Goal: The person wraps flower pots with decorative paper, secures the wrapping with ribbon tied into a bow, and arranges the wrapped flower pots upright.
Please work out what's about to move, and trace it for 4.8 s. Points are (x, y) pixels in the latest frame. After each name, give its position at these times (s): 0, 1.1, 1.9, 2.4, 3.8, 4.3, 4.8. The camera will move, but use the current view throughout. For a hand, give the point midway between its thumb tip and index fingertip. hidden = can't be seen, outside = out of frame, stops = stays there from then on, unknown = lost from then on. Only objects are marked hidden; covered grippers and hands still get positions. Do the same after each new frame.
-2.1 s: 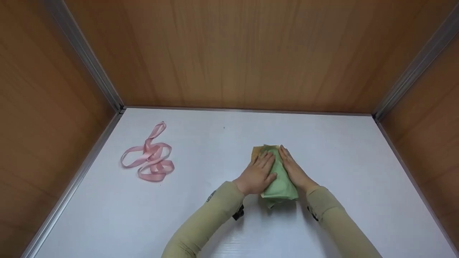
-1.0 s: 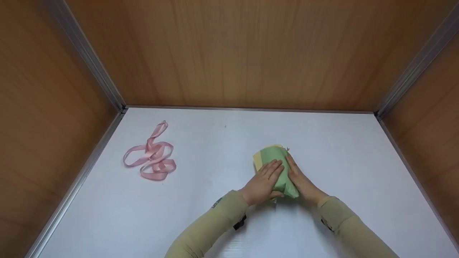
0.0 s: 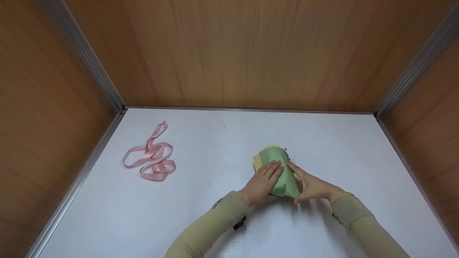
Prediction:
flower pot wrapped in green and yellow paper: (278, 171) (276, 169) (277, 170) (277, 170) (278, 171) (272, 180) (265, 189)
left hand: (278, 183) (276, 180) (269, 182) (270, 180) (268, 180) (264, 188) (253, 200)
right hand: (286, 181) (275, 180) (271, 180) (271, 182) (269, 181) (264, 191) (258, 201)

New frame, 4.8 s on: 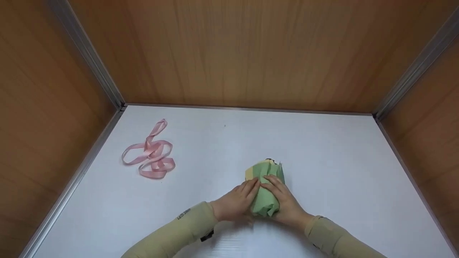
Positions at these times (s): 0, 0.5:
left hand: (253, 199) (185, 161)

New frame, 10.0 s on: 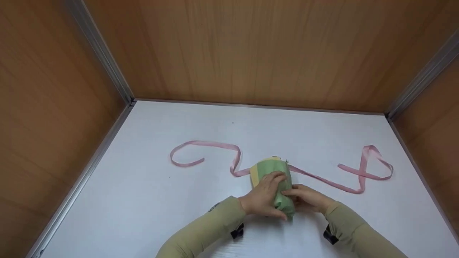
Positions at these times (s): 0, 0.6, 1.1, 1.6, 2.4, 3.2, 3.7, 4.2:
flower pot wrapped in green and yellow paper: (273, 186) (274, 188) (273, 189) (275, 190) (274, 154) (270, 156) stops
left hand: (284, 195) (265, 185) (264, 184) (265, 185) (261, 155) (259, 157) (257, 159) (253, 158)
right hand: (276, 193) (277, 191) (278, 190) (279, 188) (279, 156) (274, 159) (277, 158) (292, 166)

